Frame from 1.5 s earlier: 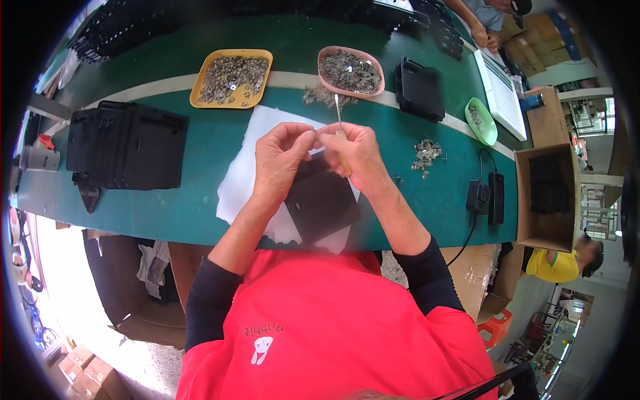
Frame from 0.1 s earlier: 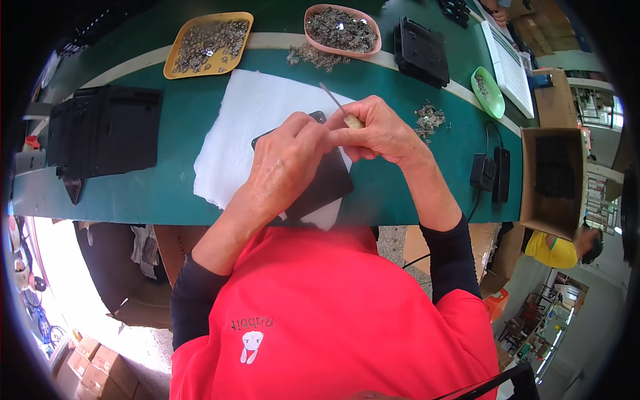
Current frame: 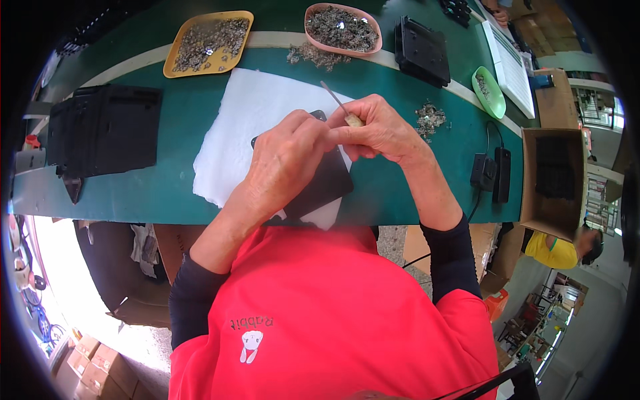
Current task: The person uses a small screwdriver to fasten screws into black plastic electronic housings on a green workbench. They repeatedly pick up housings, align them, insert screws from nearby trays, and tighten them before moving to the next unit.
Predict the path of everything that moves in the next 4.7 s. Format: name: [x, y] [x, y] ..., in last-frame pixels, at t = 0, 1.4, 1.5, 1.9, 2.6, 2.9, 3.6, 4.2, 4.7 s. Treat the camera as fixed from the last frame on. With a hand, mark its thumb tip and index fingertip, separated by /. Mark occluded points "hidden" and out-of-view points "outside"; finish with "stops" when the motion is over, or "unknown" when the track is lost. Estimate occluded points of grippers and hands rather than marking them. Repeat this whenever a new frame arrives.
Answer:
small screwdriver with pale yellow handle: [346, 113] [310, 123] [310, 123] [306, 123] [309, 119] [302, 118] [318, 108] [313, 112] [332, 110]
left hand: [318, 138]/[326, 133] [271, 151]/[277, 142] [271, 151]/[277, 142] [271, 151]/[276, 141] [272, 151]/[277, 141] [275, 152]/[280, 142] [277, 154]/[281, 142] [277, 150]/[278, 140] [253, 145]/[257, 135]
right hand: [326, 135]/[325, 134] [303, 130]/[302, 125] [303, 129]/[302, 125] [307, 130]/[306, 123] [306, 130]/[312, 126] [302, 126]/[310, 124] [311, 119]/[322, 120] [304, 123]/[315, 124] [317, 122]/[319, 104]

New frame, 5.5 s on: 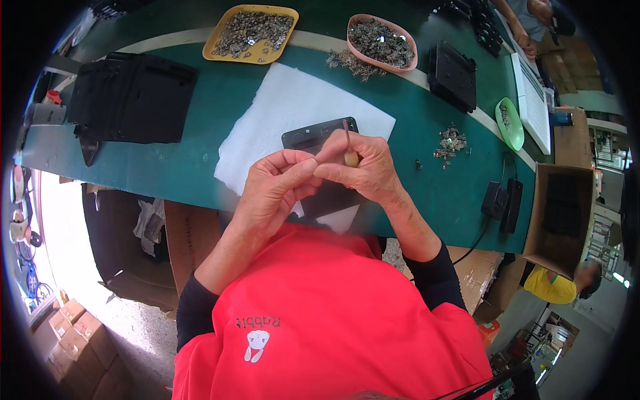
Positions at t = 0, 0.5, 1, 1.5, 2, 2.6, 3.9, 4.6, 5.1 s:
small screwdriver with pale yellow handle: [349, 148] [342, 159] [334, 152] [354, 118] [351, 122] [352, 120] [350, 140] [348, 139] [326, 145]
black plastic housing: [324, 168] [324, 168] [324, 168] [323, 169] [320, 170] [318, 171] [310, 167] [307, 167] [301, 167]
left hand: [309, 161]/[311, 163] [306, 162]/[310, 153] [306, 170]/[313, 164] [281, 152]/[279, 159] [282, 142]/[271, 149] [283, 141]/[273, 152] [285, 132]/[283, 131] [284, 129]/[276, 130] [283, 123]/[276, 127]
right hand: [316, 172]/[322, 160] [316, 166]/[322, 164] [314, 166]/[322, 161] [340, 128]/[350, 123] [336, 132]/[347, 131] [336, 133]/[348, 131] [345, 145]/[355, 146] [341, 147]/[352, 144] [336, 155]/[333, 150]

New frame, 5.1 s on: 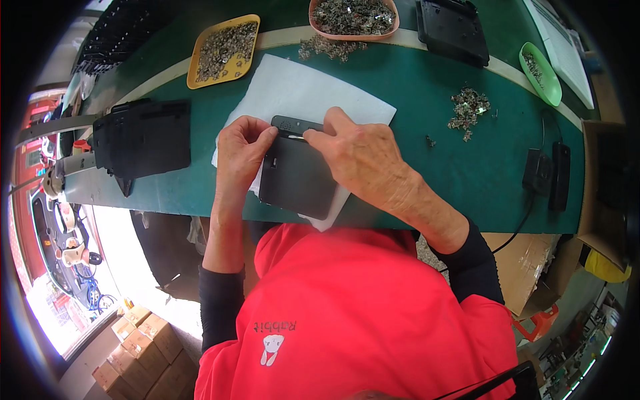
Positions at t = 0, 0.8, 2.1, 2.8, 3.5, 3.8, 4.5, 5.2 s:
small screwdriver with pale yellow handle: [315, 141] [325, 135] [342, 132] [336, 132] [309, 137] [307, 137] [312, 123] [360, 106]
black plastic housing: [300, 167] [305, 164] [315, 163] [313, 162] [309, 167] [305, 167] [307, 163] [272, 144]
left hand: [274, 128]/[270, 132] [284, 129]/[275, 121] [283, 127]/[281, 113] [286, 123]/[285, 110] [277, 132]/[280, 125] [277, 134]/[280, 126] [280, 126]/[280, 123] [303, 175]/[311, 164]
right hand: [327, 149]/[325, 145] [341, 145]/[334, 135] [362, 142]/[332, 124] [335, 152]/[343, 152] [324, 142]/[298, 128] [319, 146]/[296, 128] [314, 139]/[311, 133] [351, 106]/[348, 97]

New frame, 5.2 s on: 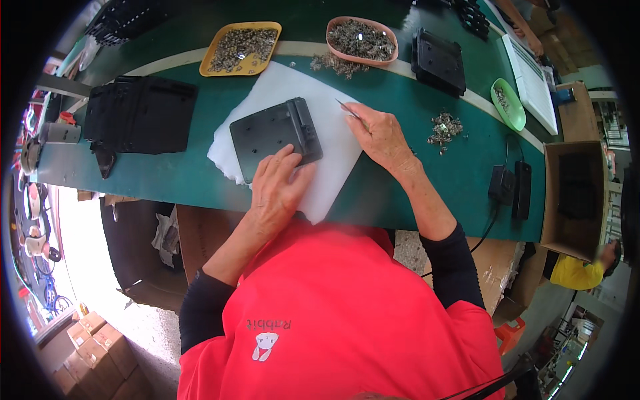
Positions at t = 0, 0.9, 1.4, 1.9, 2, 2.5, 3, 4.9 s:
small screwdriver with pale yellow handle: [357, 118] [327, 157] [329, 159] [327, 162] [325, 159] [365, 129] [329, 146] [341, 106]
left hand: [299, 173]/[310, 161] [304, 160]/[302, 151] [304, 160]/[305, 153] [302, 162]/[304, 151] [302, 159]/[301, 140] [309, 165]/[314, 143] [306, 169]/[315, 149] [308, 162]/[311, 136]
right hand: [350, 117]/[347, 109] [328, 157]/[333, 163] [328, 161]/[336, 164] [327, 166]/[331, 165] [328, 164]/[332, 163] [343, 131]/[339, 125] [316, 144]/[312, 128] [320, 102]/[326, 101]

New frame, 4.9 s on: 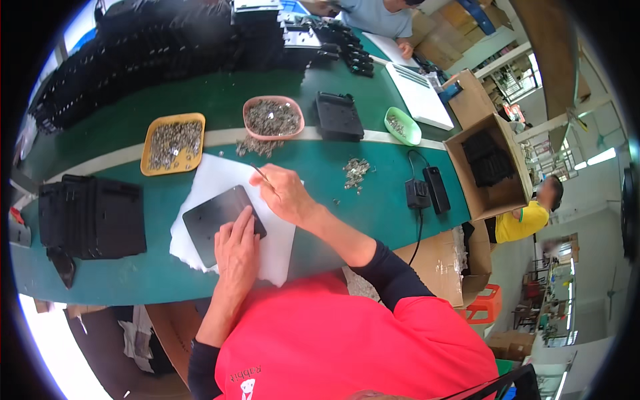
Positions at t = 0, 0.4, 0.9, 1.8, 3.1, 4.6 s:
small screwdriver with pale yellow handle: [268, 182] [299, 207] [357, 114] [350, 152] [292, 203] [272, 168]
black plastic housing: [224, 225] [247, 207] [337, 100] [339, 108] stops
black plastic housing: hidden hidden hidden [108, 218] [243, 216] [245, 218]
left hand: [253, 237]/[250, 215] [273, 239]/[277, 214] [249, 233]/[250, 215] [98, 222]/[90, 214] [234, 228]/[223, 223] [266, 223]/[254, 196]
right hand: [251, 184]/[255, 181] [279, 205]/[280, 213] [355, 117]/[356, 105] [345, 154]/[347, 150] [275, 206]/[272, 199] [262, 180]/[266, 181]

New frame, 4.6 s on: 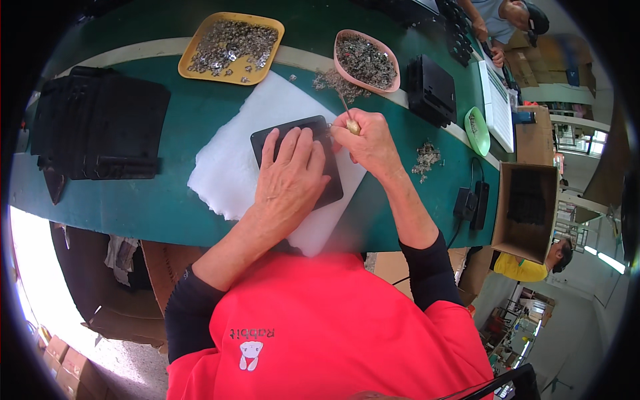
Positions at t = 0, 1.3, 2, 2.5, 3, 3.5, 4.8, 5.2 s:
small screwdriver with pale yellow handle: [350, 120] [347, 117] [330, 152] [332, 145] [334, 145] [322, 151] stops
black plastic housing: [297, 165] [297, 167] [293, 177] [295, 176] [296, 176] [301, 184] stops
white foam sheet: [280, 160] [280, 160] [282, 171] [281, 172] [281, 172] [289, 187] stops
left hand: [319, 179]/[319, 144] [320, 171]/[317, 130] [314, 180]/[311, 138] [318, 176]/[311, 137] [316, 177]/[309, 137] [305, 182]/[296, 148] stops
right hand: [333, 129]/[336, 131] [334, 123]/[336, 117] [334, 170]/[329, 141] [333, 159]/[334, 146] [348, 156]/[330, 139] [340, 164]/[321, 143] [336, 162]/[324, 146] [334, 164]/[321, 146]

